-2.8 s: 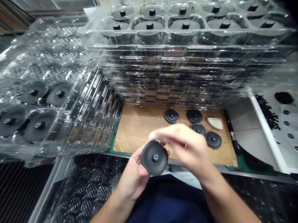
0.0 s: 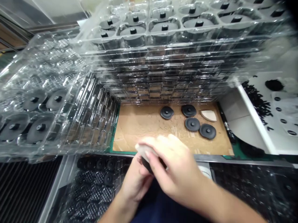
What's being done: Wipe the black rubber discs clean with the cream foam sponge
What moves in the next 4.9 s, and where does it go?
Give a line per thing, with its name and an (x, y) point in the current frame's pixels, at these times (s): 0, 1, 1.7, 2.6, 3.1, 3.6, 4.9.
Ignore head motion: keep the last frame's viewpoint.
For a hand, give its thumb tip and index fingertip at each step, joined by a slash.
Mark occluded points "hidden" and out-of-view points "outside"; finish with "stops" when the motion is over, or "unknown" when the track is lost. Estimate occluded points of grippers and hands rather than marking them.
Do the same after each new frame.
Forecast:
cream foam sponge wedge: (143, 152) (175, 148) (160, 168) (145, 169) (161, 154) hidden (135, 151)
black rubber disc: (148, 164) (149, 163) (150, 163) (145, 155) (151, 157) (159, 176) hidden
left hand: (148, 164)/(152, 145) (140, 169)/(154, 146) (144, 175)/(148, 143) (151, 164)/(148, 141) (150, 165)/(153, 141) (154, 158)/(165, 163) unknown
right hand: (149, 162)/(137, 155) (176, 150)/(169, 145) (166, 177)/(155, 161) (148, 171)/(135, 167) (169, 154)/(157, 151) (153, 161)/(143, 166) (154, 148)/(141, 151)

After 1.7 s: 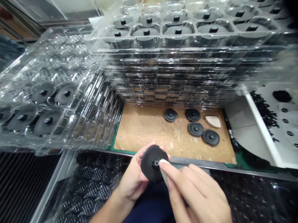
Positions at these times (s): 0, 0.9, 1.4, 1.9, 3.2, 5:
cream foam sponge wedge: (164, 170) (149, 170) (166, 155) hidden (140, 150) (138, 147)
black rubber disc: (155, 164) (149, 155) (155, 157) (161, 178) hidden (154, 163)
left hand: (149, 176)/(153, 143) (155, 164)/(151, 141) (155, 166)/(157, 141) (157, 159)/(168, 165) unknown
right hand: (170, 179)/(160, 163) (153, 171)/(140, 166) (174, 157)/(162, 152) (158, 163)/(147, 166) (160, 149)/(146, 151) (155, 146)/(141, 150)

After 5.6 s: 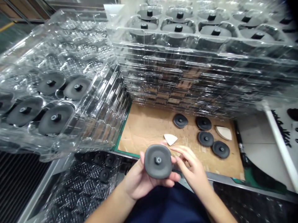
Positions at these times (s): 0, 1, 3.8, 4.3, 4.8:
black rubber disc: (158, 162) (183, 187) hidden hidden hidden
black rubber disc: hidden hidden outside (153, 170) (139, 147)
left hand: (142, 150)/(167, 146) (190, 203)/(171, 144) unknown
right hand: (176, 155)/(170, 149) (192, 199)/(187, 182) outside/(286, 133) (146, 198)/(150, 152) (167, 142)/(166, 134)

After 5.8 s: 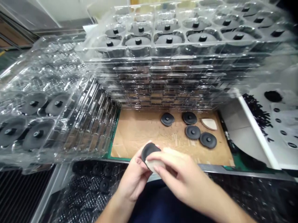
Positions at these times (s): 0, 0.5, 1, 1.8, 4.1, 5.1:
cream foam sponge wedge: (154, 164) (175, 162) (135, 166) (163, 145) (166, 148) (171, 152)
black rubber disc: (150, 154) (163, 160) (158, 181) (138, 153) (168, 167) (150, 159)
left hand: (155, 158)/(153, 142) (162, 171)/(164, 146) (160, 163)/(163, 155) (129, 155)/(138, 140) (163, 174)/(171, 150) (145, 170)/(150, 144)
right hand: (151, 160)/(140, 158) (177, 162)/(167, 158) (157, 157)/(143, 159) (163, 144)/(160, 138) (182, 165)/(165, 159) (170, 156)/(164, 145)

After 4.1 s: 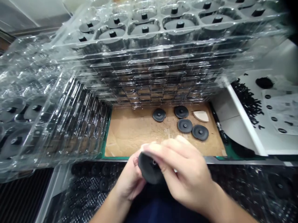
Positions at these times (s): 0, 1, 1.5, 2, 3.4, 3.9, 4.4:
cream foam sponge wedge: (145, 147) (156, 150) (123, 180) (124, 155) (123, 167) (156, 146) (103, 168)
black rubber disc: (152, 166) (136, 158) (134, 172) (145, 169) (151, 182) (130, 157) (121, 156)
left hand: (143, 174)/(158, 148) (128, 171)/(137, 143) (133, 182)/(141, 151) (147, 164)/(151, 154) (139, 172)/(153, 146) (120, 167)/(133, 143) (107, 177)/(130, 148)
right hand: (161, 163)/(145, 158) (154, 154)/(148, 144) (133, 183)/(116, 180) (144, 157)/(129, 163) (147, 161)/(133, 164) (153, 149)/(149, 144) (115, 174)/(105, 167)

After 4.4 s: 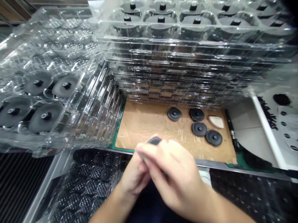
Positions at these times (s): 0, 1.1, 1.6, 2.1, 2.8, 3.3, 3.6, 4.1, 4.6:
cream foam sponge wedge: (141, 155) (186, 153) (174, 147) (159, 140) (148, 166) (175, 160) (169, 147) (165, 137) (168, 137)
black rubber disc: (153, 146) (174, 160) (171, 157) (168, 155) (149, 152) (165, 161) (177, 170) (179, 157) (178, 150)
left hand: (147, 165)/(158, 140) (163, 166)/(174, 143) unknown
right hand: (156, 163)/(143, 155) (192, 154)/(186, 148) (189, 157)/(171, 158) (175, 142)/(162, 141) (152, 165)/(141, 160) (186, 165)/(173, 158) (180, 154)/(162, 157) (170, 136)/(166, 131) (186, 155)/(179, 151)

